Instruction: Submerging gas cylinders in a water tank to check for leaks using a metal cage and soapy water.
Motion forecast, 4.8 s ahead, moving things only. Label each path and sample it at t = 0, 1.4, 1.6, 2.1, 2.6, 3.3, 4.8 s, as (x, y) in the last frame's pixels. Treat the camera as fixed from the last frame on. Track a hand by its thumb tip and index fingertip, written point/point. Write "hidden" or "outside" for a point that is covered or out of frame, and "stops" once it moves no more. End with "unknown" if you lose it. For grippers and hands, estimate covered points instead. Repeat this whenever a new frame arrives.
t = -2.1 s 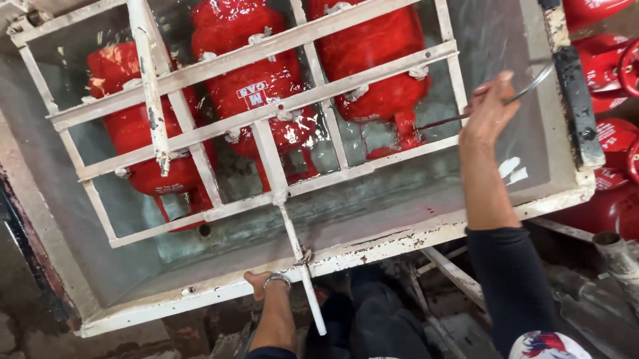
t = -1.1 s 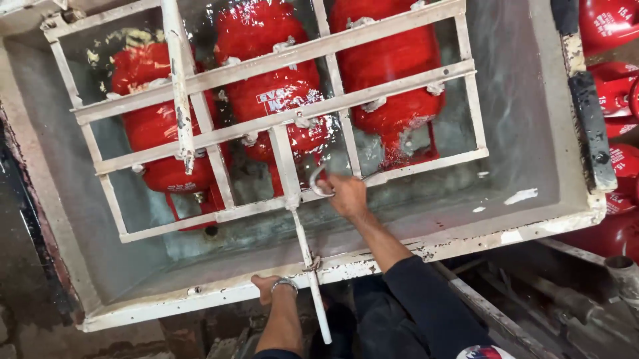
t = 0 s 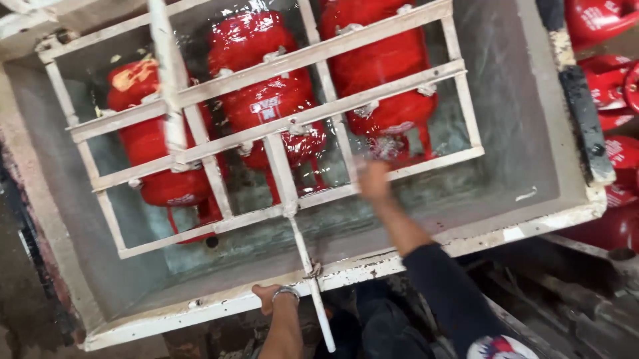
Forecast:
metal hooked rod: (365, 165) (443, 202) (347, 186) (389, 173) (319, 200) (223, 238) (250, 241)
red gas cylinder: (268, 90) (268, 90) (263, 124) (262, 109) (257, 109) (261, 109) (256, 106)
right hand: (364, 172)/(357, 167) (465, 207)/(457, 219) (367, 166)/(363, 184) (426, 139)/(410, 152) unknown

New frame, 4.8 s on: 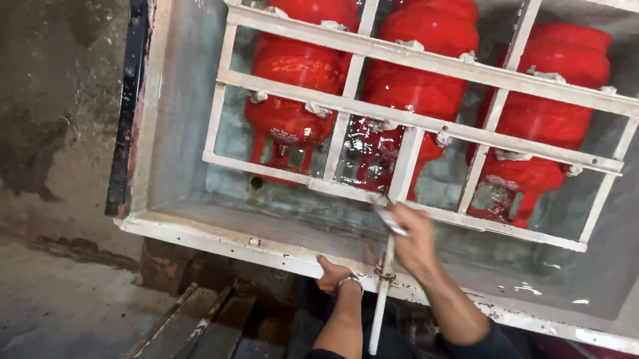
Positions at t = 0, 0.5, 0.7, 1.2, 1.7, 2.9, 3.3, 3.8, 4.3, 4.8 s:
metal hooked rod: (384, 211) (427, 213) (445, 213) (489, 214) (453, 229) hidden (321, 194) (172, 144) (155, 152) (168, 145)
red gas cylinder: (417, 80) (412, 90) (412, 90) (412, 90) (416, 98) (394, 79) stops
left hand: (318, 253)/(331, 273) (316, 252)/(330, 272) (316, 252)/(330, 271) (318, 254)/(325, 274) (316, 255)/(329, 271) (317, 252)/(334, 270) (216, 229)/(217, 238) (186, 217)/(203, 230) (189, 219)/(206, 236) (186, 222)/(202, 238)

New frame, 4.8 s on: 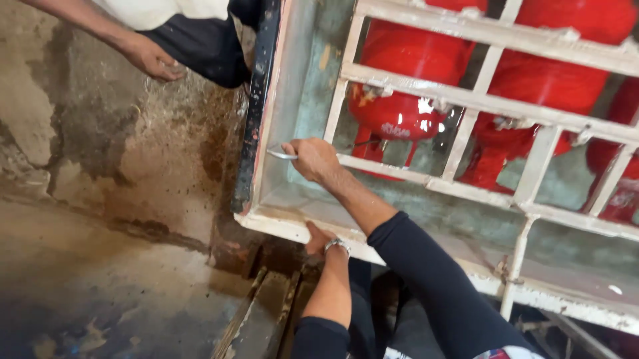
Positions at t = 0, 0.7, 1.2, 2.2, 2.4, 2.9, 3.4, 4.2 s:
metal hooked rod: (324, 150) (481, 181) (477, 179) (599, 213) outside (318, 110) (308, 134) (451, 176)
small red gas cylinder: (411, 65) (413, 54) (416, 51) (428, 64) (428, 64) (414, 61) (409, 56) (413, 50)
left hand: (308, 221)/(319, 237) (308, 219)/(325, 236) (306, 217)/(323, 235) (302, 217)/(300, 235) (309, 216)/(311, 231) (309, 212)/(316, 229) (308, 218)/(319, 232) (307, 215)/(322, 234)
right hand: (284, 147)/(295, 155) (558, 193)/(531, 191) (555, 190)/(525, 191) unknown

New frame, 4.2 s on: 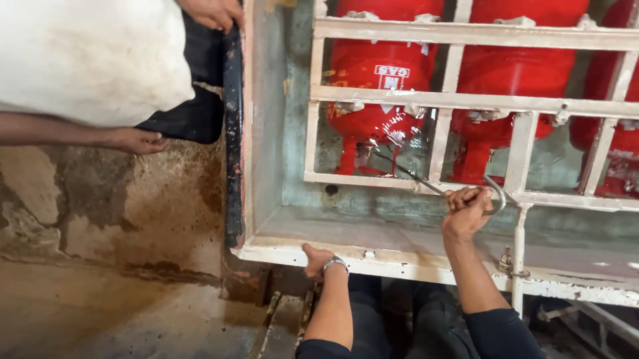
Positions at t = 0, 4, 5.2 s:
metal hooked rod: (434, 188) hidden (599, 292)
small red gas cylinder: (384, 68) (322, 56) (322, 56)
left hand: (303, 242)/(321, 258) (365, 257)/(362, 259) (503, 303)/(491, 306)
right hand: (492, 190)/(470, 198) outside outside

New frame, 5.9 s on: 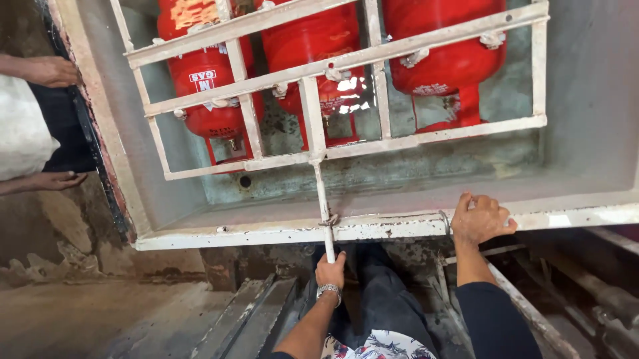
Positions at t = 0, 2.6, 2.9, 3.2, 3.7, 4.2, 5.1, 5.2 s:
white metal cage frame: (303, 48) outside stops
large red gas cylinder: (444, 35) (444, 35) (444, 35) (444, 35) (500, 42) (480, 56) (409, 72) (397, 71)
red gas cylinder: (315, 48) (315, 48) (315, 48) (315, 48) (311, 72) (304, 70) (285, 69) (274, 66)
left hand: (343, 251)/(338, 258) (254, 321)/(250, 315) (249, 298)/(244, 289) (262, 236)/(235, 211) (346, 133)/(280, 125) (320, 157)/(282, 147) (277, 152)/(246, 144) (269, 151)/(241, 146)

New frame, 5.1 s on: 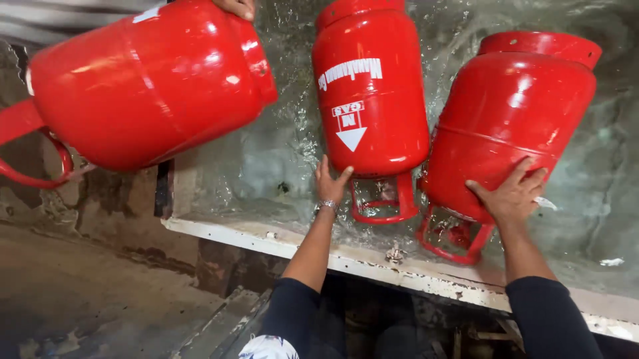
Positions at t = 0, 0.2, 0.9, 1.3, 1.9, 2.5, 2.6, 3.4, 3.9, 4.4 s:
large red gas cylinder: (504, 135) (495, 131) (422, 120) (383, 115) (353, 97) (355, 74) stops
red gas cylinder: (371, 92) (365, 87) (314, 75) (283, 72) (247, 54) (218, 72) stops
large red gas cylinder: hidden hidden hidden hidden hidden (630, 89) (630, 89) (630, 89) (622, 111) (588, 94)
left hand: (355, 171)/(324, 153) (349, 168)/(321, 154) (301, 196)/(279, 187) (281, 185)/(283, 186) (274, 181)/(256, 178) (331, 230)/(315, 224) (330, 228)/(315, 226) (330, 225)/(316, 221) (322, 226)/(308, 223) (325, 229)/(311, 229)
right hand: (468, 185)/(535, 158) (449, 185)/(512, 155) (399, 170)/(449, 138) (372, 181)/(414, 144) (337, 174)/(364, 133) (398, 208)/(410, 197) (411, 226)/(420, 217) outside outside/(634, 222) (546, 227)/(524, 210)

